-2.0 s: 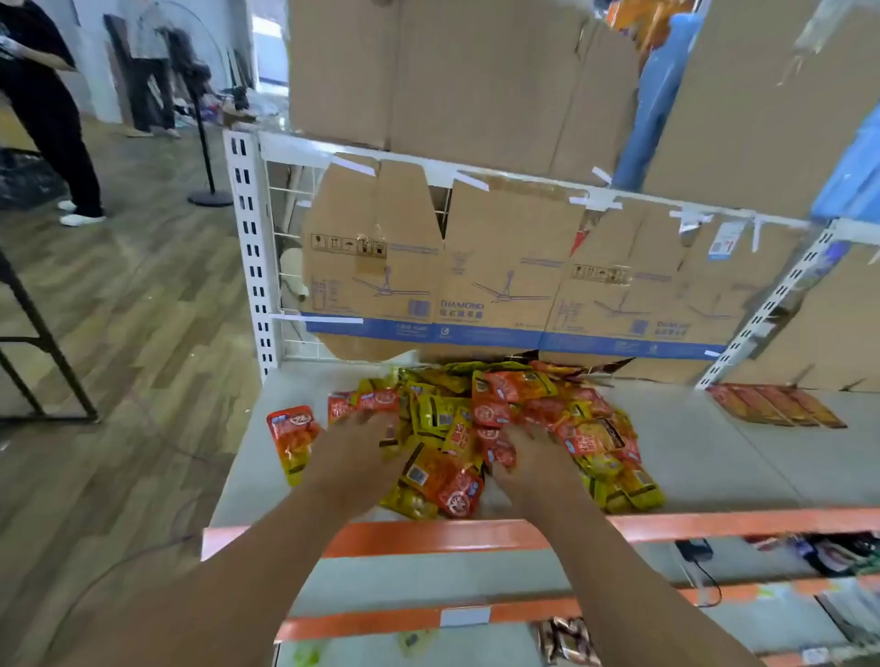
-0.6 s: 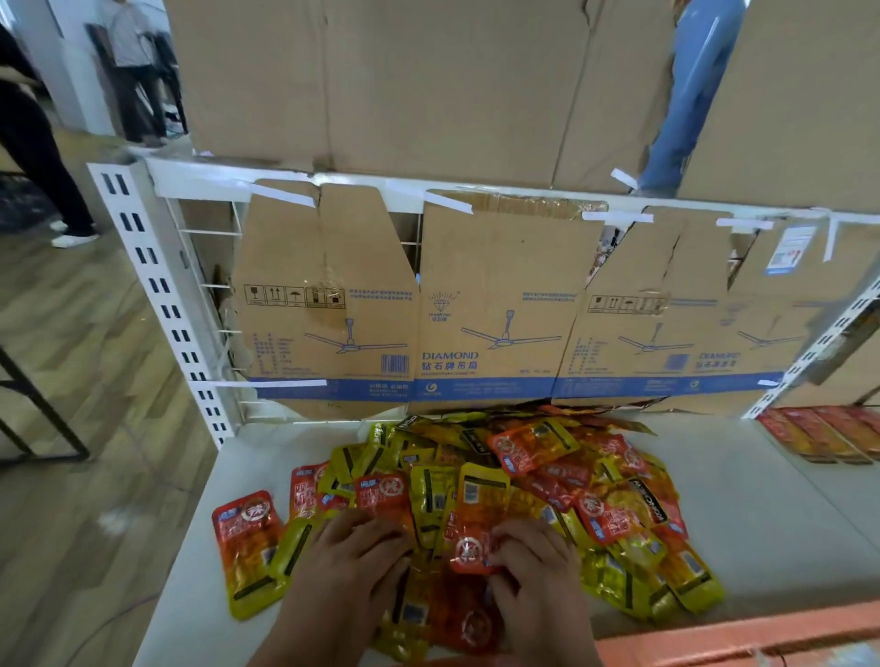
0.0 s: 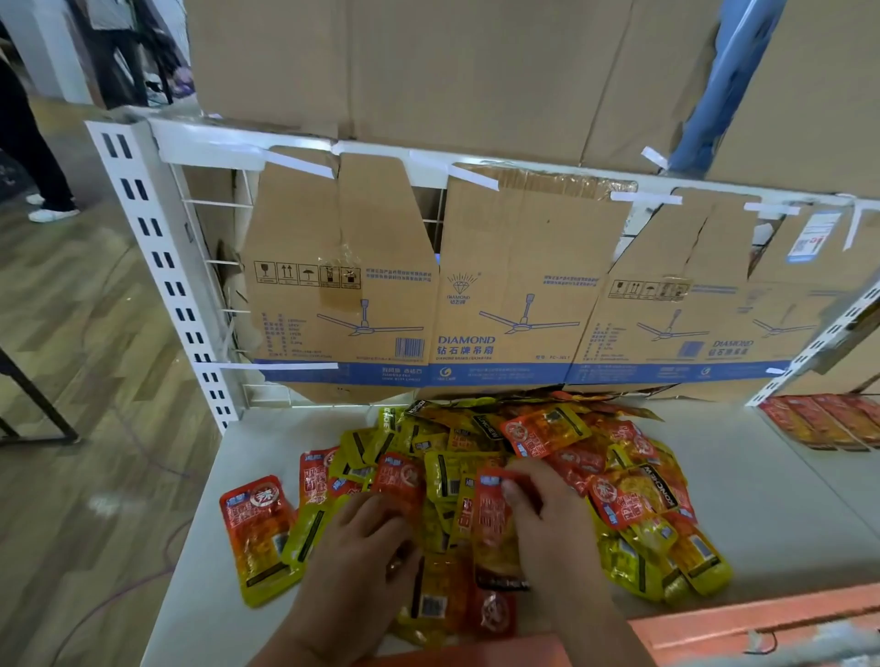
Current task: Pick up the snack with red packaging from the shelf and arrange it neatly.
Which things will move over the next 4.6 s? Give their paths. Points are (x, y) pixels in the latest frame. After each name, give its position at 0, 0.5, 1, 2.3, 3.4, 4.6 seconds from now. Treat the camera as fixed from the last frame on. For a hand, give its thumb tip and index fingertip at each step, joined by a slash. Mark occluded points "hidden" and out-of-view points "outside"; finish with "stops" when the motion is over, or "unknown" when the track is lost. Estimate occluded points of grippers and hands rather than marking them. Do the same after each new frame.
red snack packet: (496, 529) (471, 574) (464, 543) outside outside outside
red snack packet: (397, 485) (399, 499) (401, 504) outside outside outside
left hand: (421, 551)/(411, 543) (421, 551)/(396, 507) (417, 544)/(388, 519) outside outside outside
right hand: (510, 481)/(498, 472) (452, 565)/(494, 530) (445, 568)/(470, 508) outside outside outside

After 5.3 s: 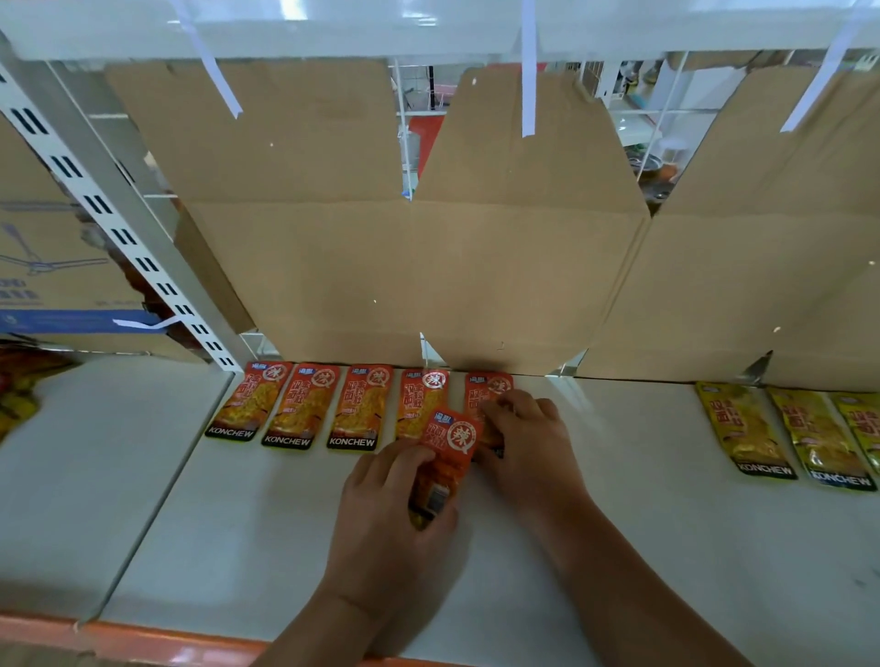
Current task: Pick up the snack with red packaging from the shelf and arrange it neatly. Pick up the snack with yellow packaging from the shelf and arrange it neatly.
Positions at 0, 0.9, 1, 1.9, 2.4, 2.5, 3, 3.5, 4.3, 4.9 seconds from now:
red snack packet: (441, 461) (554, 464) (578, 473) (575, 423) (556, 424) (556, 424) (549, 411) (551, 412) (549, 421) (549, 421)
left hand: (453, 505)/(430, 457) (566, 541)/(547, 483) (578, 557)/(570, 498) (532, 529)/(538, 497) (533, 530)/(536, 486) (532, 532)/(531, 478) (535, 531)/(531, 479) (536, 529)/(532, 475) (486, 489)/(445, 407) outside
right hand: (469, 444)/(484, 400) (548, 482)/(560, 477) (572, 493)/(591, 480) (585, 406)/(587, 438) (580, 441)/(570, 433) (595, 441)/(579, 427) (544, 449)/(553, 417) (543, 453)/(555, 415) (529, 442)/(544, 395) outside

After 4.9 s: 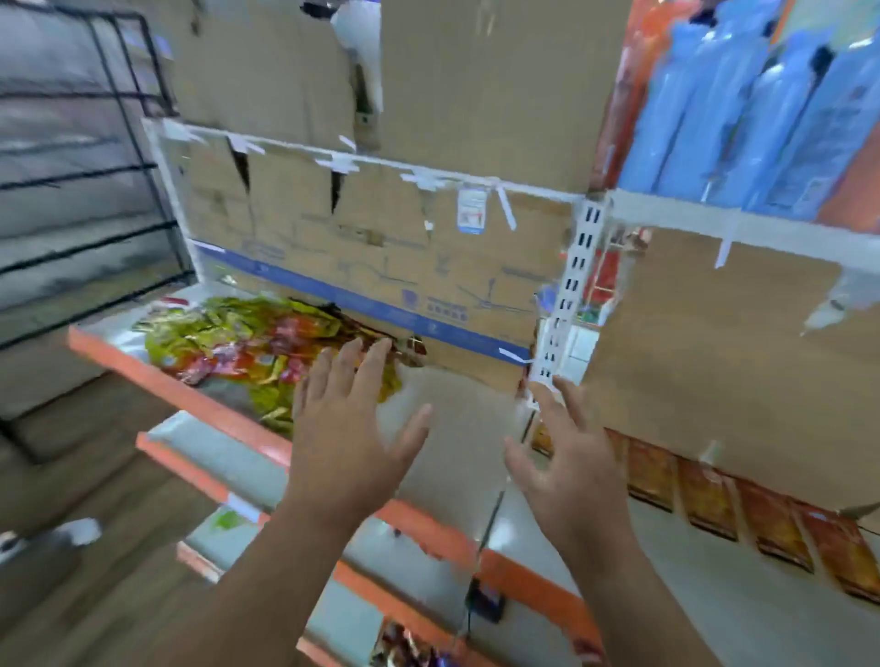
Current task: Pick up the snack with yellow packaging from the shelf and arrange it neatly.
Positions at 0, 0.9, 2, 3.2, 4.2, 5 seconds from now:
yellow snack packet: hidden hidden hidden (228, 294) (252, 317) (242, 317)
yellow snack packet: hidden hidden hidden (262, 308) (279, 343) (289, 332)
left hand: (422, 405)/(382, 344) (155, 337)/(142, 312) (202, 340)/(215, 329) (214, 293)/(228, 284) (219, 345)/(256, 319) (233, 337)/(246, 303)
right hand: (511, 443)/(530, 388) (236, 340)/(247, 310) (208, 331)/(227, 315) (281, 302)/(278, 289) (296, 329)/(295, 326) (273, 336)/(303, 317)

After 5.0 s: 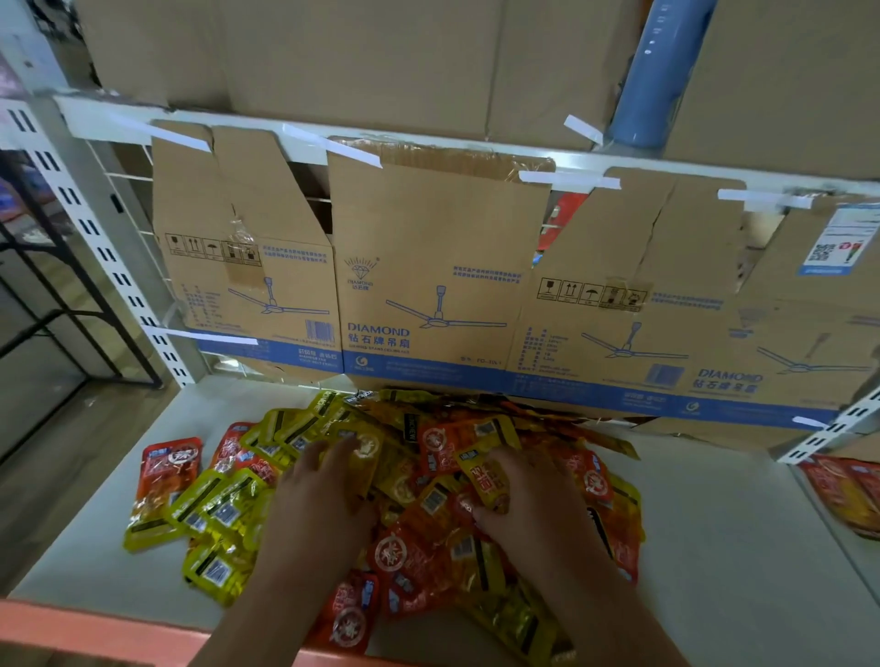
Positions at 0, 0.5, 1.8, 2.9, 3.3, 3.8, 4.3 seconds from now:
yellow snack packet: (360, 461) (486, 422) outside outside outside outside outside
yellow snack packet: (485, 477) (592, 450) outside outside outside outside outside
left hand: (367, 505)/(352, 432) (482, 494)/(491, 443) outside outside outside outside outside
right hand: (467, 497)/(485, 439) (574, 487)/(596, 447) outside outside outside outside outside

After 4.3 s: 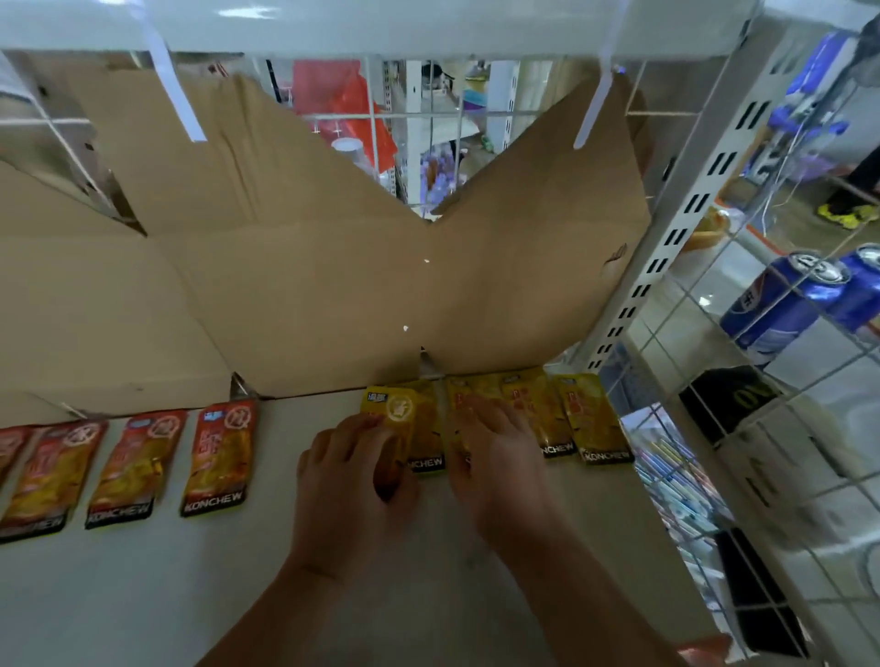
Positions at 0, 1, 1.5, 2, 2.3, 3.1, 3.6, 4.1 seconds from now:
yellow snack packet: (389, 426) (336, 436) stops
yellow snack packet: (593, 417) (593, 417) (593, 417) (593, 417) (593, 417) (561, 394) (558, 388) (573, 407)
yellow snack packet: (472, 399) (468, 399) (446, 400) (457, 422) stops
yellow snack packet: (539, 410) (539, 410) (539, 410) (513, 394) (503, 396) (516, 414) stops
left hand: (405, 471)/(393, 438) (352, 471)/(342, 444) (349, 475)/(343, 449) (344, 473)/(340, 440) (346, 473)/(341, 440) (349, 470)/(341, 441) (349, 473)/(341, 440) (350, 462)/(342, 438)
right hand: (459, 445)/(455, 426) (450, 432)/(465, 411) (433, 442)/(443, 412) (509, 432)/(515, 417) (508, 432)/(511, 416) (564, 426)/(556, 412) (559, 420)/(551, 399) (388, 512)/(387, 478)

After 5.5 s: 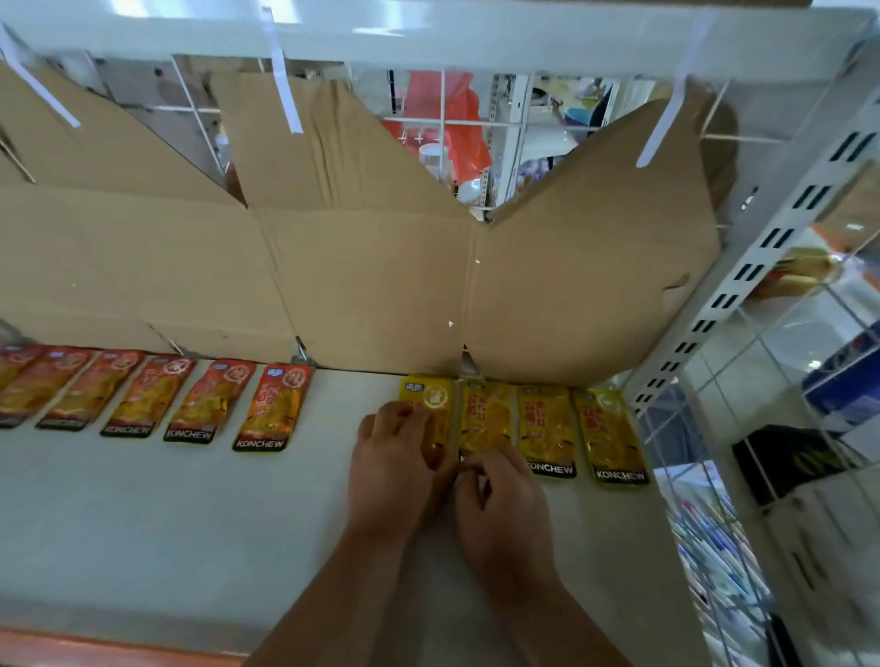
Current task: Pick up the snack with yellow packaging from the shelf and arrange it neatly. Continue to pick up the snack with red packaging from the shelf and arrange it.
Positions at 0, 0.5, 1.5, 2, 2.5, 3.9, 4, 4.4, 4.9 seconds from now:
left hand: (445, 455)/(422, 425) (450, 448)/(424, 424) (406, 471)/(393, 435) (96, 519)/(66, 442) outside outside outside outside outside
right hand: (468, 471)/(464, 479) (476, 470)/(472, 455) (470, 483)/(471, 449) (247, 486)/(293, 418) outside outside outside outside outside

